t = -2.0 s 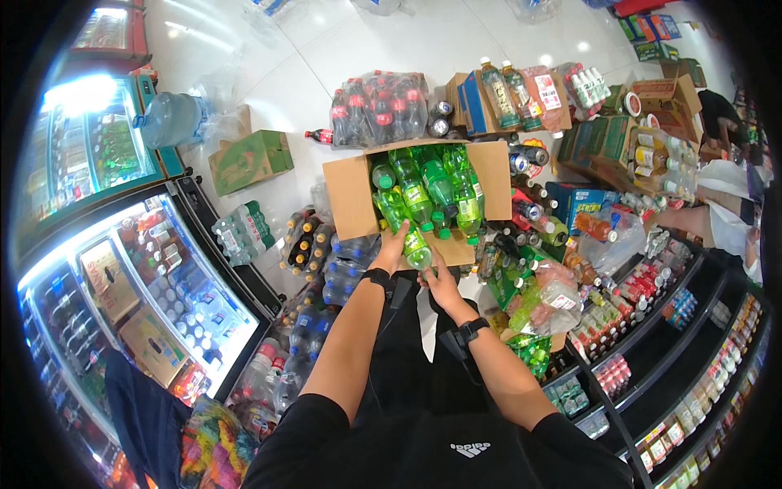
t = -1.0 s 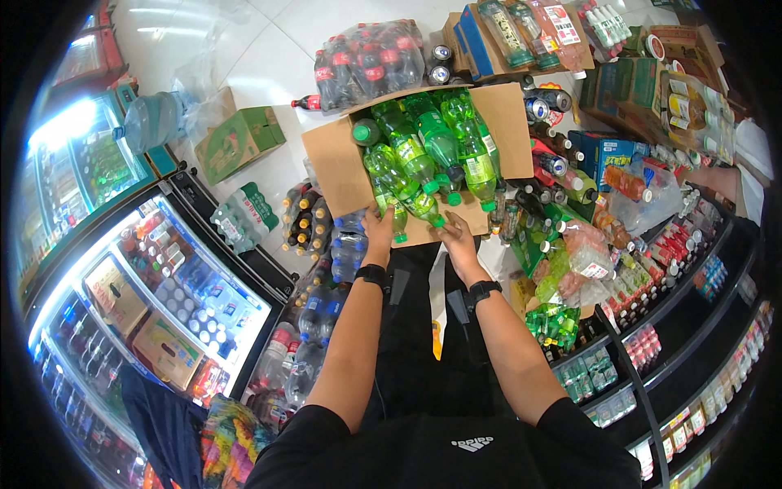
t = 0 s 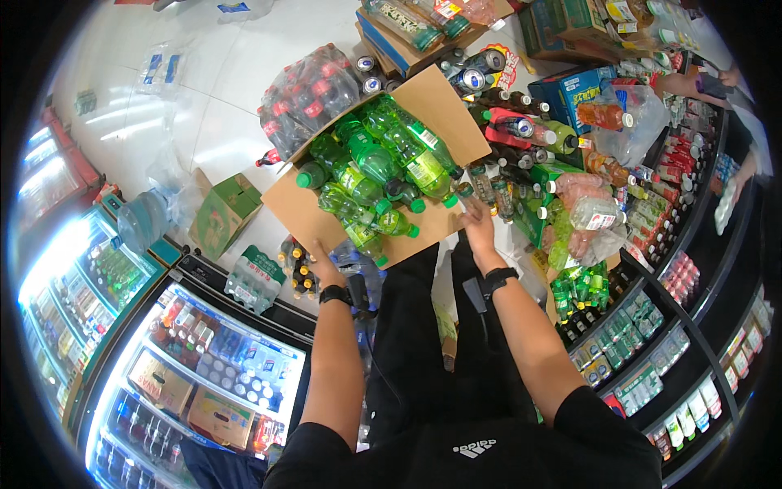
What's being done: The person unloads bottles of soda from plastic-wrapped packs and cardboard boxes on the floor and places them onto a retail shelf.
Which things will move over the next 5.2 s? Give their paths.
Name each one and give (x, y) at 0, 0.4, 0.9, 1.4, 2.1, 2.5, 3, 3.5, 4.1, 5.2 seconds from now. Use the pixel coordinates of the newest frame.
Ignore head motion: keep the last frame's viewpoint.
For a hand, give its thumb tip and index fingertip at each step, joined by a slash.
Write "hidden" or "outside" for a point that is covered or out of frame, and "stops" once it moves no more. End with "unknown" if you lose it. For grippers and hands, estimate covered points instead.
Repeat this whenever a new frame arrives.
open cardboard box of green bottles: (379, 175) (378, 174) (366, 175) (364, 173) (385, 178) (384, 162) (386, 155) stops
left hand: (316, 239)/(319, 248) (326, 238)/(328, 237) (360, 250)/(336, 217) (315, 219)/(325, 220) (355, 230)/(350, 223) (385, 282)/(366, 277) (391, 337)/(379, 332) (358, 408)/(355, 398) (410, 406)/(391, 423) (407, 407)/(395, 406)
right hand: (460, 215)/(474, 197) (468, 151)/(487, 136) (402, 201)/(447, 155) (394, 200)/(437, 153) (424, 192)/(460, 135) (443, 172)/(463, 119) (457, 198)/(460, 176) (504, 288)/(499, 274) (548, 237)/(547, 226) (493, 250)/(489, 242)

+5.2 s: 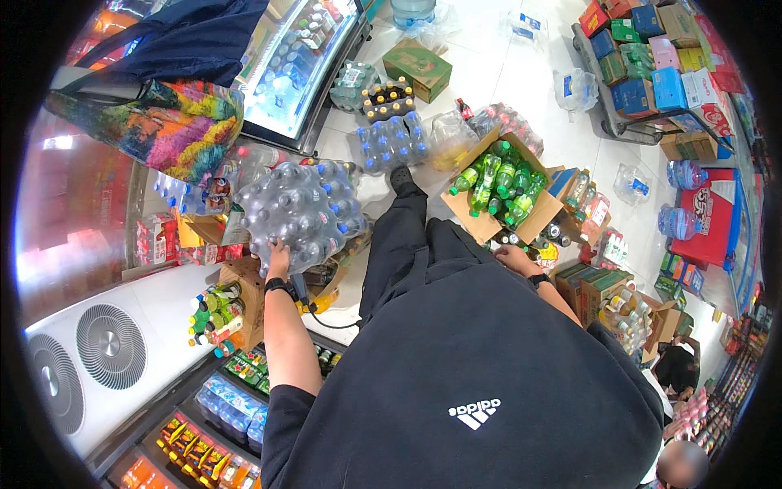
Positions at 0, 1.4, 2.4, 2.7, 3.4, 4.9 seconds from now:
left hand: (287, 245)/(275, 235) (282, 275)/(262, 258) (290, 274)/(267, 260) (298, 277)/(275, 258) (290, 248)/(281, 265) (272, 260)/(262, 279)
right hand: (496, 256)/(494, 254) (445, 321)/(444, 320) (455, 314)/(452, 311) (462, 303)/(459, 303) (446, 237)/(454, 243) (430, 215)/(432, 219)

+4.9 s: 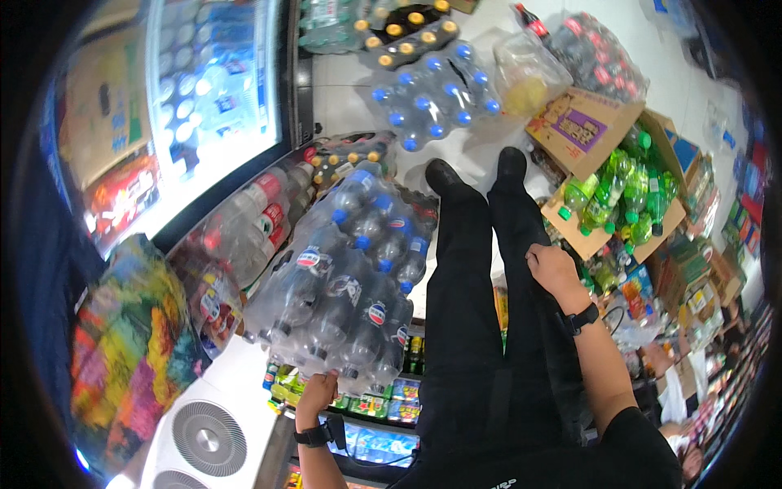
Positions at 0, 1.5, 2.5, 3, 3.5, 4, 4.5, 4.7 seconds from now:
crumpled clear plastic wrap: (528, 76) (528, 76) (529, 56) (498, 62) outside hidden hidden hidden
left hand: (334, 368)/(333, 394) (301, 358)/(296, 379) (547, 60)/(535, 54) (528, 54)/(526, 55) outside (547, 116)/(532, 112) (561, 88)/(535, 83) (561, 60)/(537, 54)
right hand: (532, 256)/(534, 256) (573, 270)/(565, 268) (656, 224)/(668, 206) (628, 186)/(639, 178) (625, 191)/(636, 175) (636, 220)/(646, 203) (609, 272)/(612, 256) (642, 254)/(643, 239)

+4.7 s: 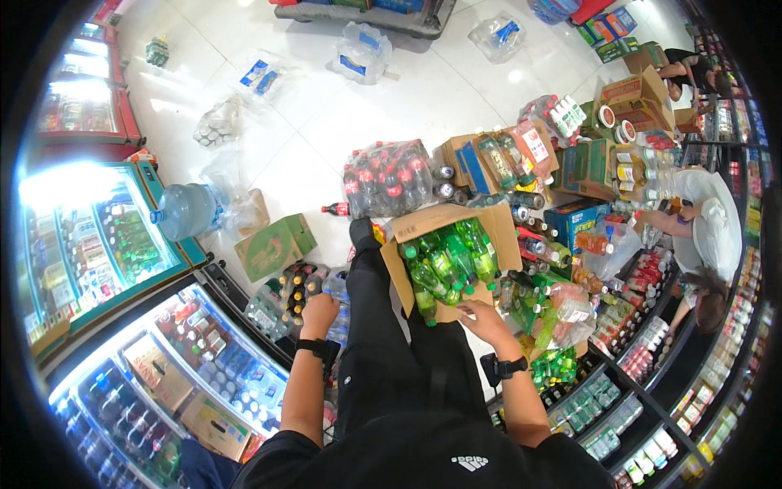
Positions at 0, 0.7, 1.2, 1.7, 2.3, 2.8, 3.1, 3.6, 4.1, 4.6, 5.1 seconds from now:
Coca-Cola bottle with red cap: (338, 209) (344, 214) (336, 209) (321, 196) (324, 176) (417, 241) (653, 390) (654, 453) outside outside (625, 460)
left hand: (335, 298)/(329, 304) (337, 212)/(337, 225) (338, 203)/(332, 212) (320, 193)/(312, 197) (325, 172)/(320, 170) (373, 142)/(451, 182) (652, 412)/(661, 373) (665, 474)/(673, 454) outside outside (631, 466)/(632, 446)
right hand: (461, 318)/(460, 304) (437, 253)/(443, 250) (437, 257)/(444, 253) (435, 253)/(439, 247) (432, 248)/(437, 237) (423, 325)/(465, 261) (578, 451)/(663, 446) outside/(637, 465) outside outside outside/(589, 456)

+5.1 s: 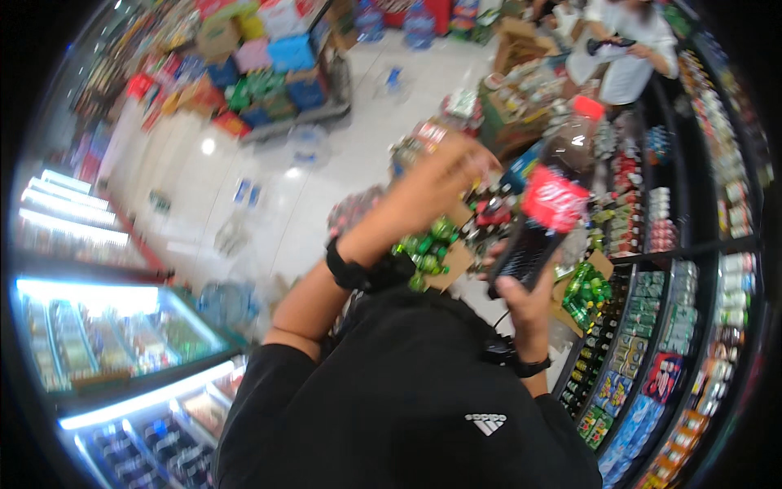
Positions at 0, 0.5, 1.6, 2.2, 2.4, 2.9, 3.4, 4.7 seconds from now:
Coca-Cola bottle with red cap: (551, 202) (574, 214) (571, 224) (568, 221) (562, 218) (516, 188) (461, 160) (268, 153)
left hand: (478, 163)/(486, 166) (280, 278)/(297, 280) (280, 234)/(297, 235) (260, 197)/(276, 197) (248, 190)/(265, 189) (218, 214)/(233, 211) (158, 302)/(167, 294) (278, 265)/(284, 267)
right hand: (502, 279)/(515, 233) (558, 257)/(556, 230) (550, 266)/(554, 243) (540, 262)/(547, 239) (535, 259)/(543, 237) (492, 238)/(504, 213) (453, 212)/(458, 189) (263, 186)/(280, 174)

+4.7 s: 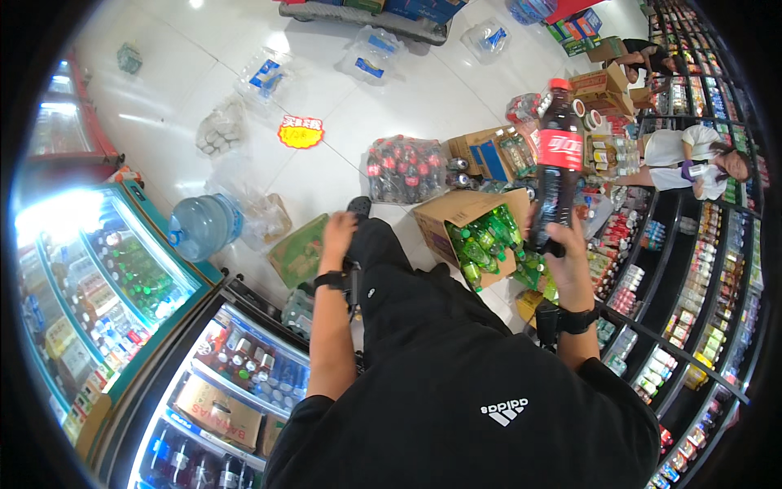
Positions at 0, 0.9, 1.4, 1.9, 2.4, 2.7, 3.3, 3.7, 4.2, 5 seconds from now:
Coca-Cola bottle with red cap: (557, 165) (537, 302) (440, 274) (426, 261) (430, 263) (437, 270) (462, 295) (460, 289) (514, 303) (540, 388)
shrink-wrapped pack of Coca-Cola bottles: (404, 170) (404, 170) (408, 163) (405, 175) (415, 172) (416, 186) (404, 195) (408, 192) (495, 193) (564, 276)
left hand: (345, 218)/(347, 219) (382, 224)/(374, 228) (382, 161)/(377, 160) (389, 148)/(375, 147) (399, 160)/(389, 167) (402, 203)/(397, 205) (411, 211)/(407, 213) (419, 205)/(415, 206) (448, 214)/(443, 213) (553, 242)/(554, 237)
right hand: (554, 226)/(546, 198) (528, 320)/(526, 292) (431, 284)/(431, 271) (413, 264)/(414, 260) (420, 269)/(419, 263) (432, 284)/(430, 272) (454, 315)/(453, 302) (454, 313)/(451, 296) (513, 323)/(520, 300) (530, 396)/(535, 392)

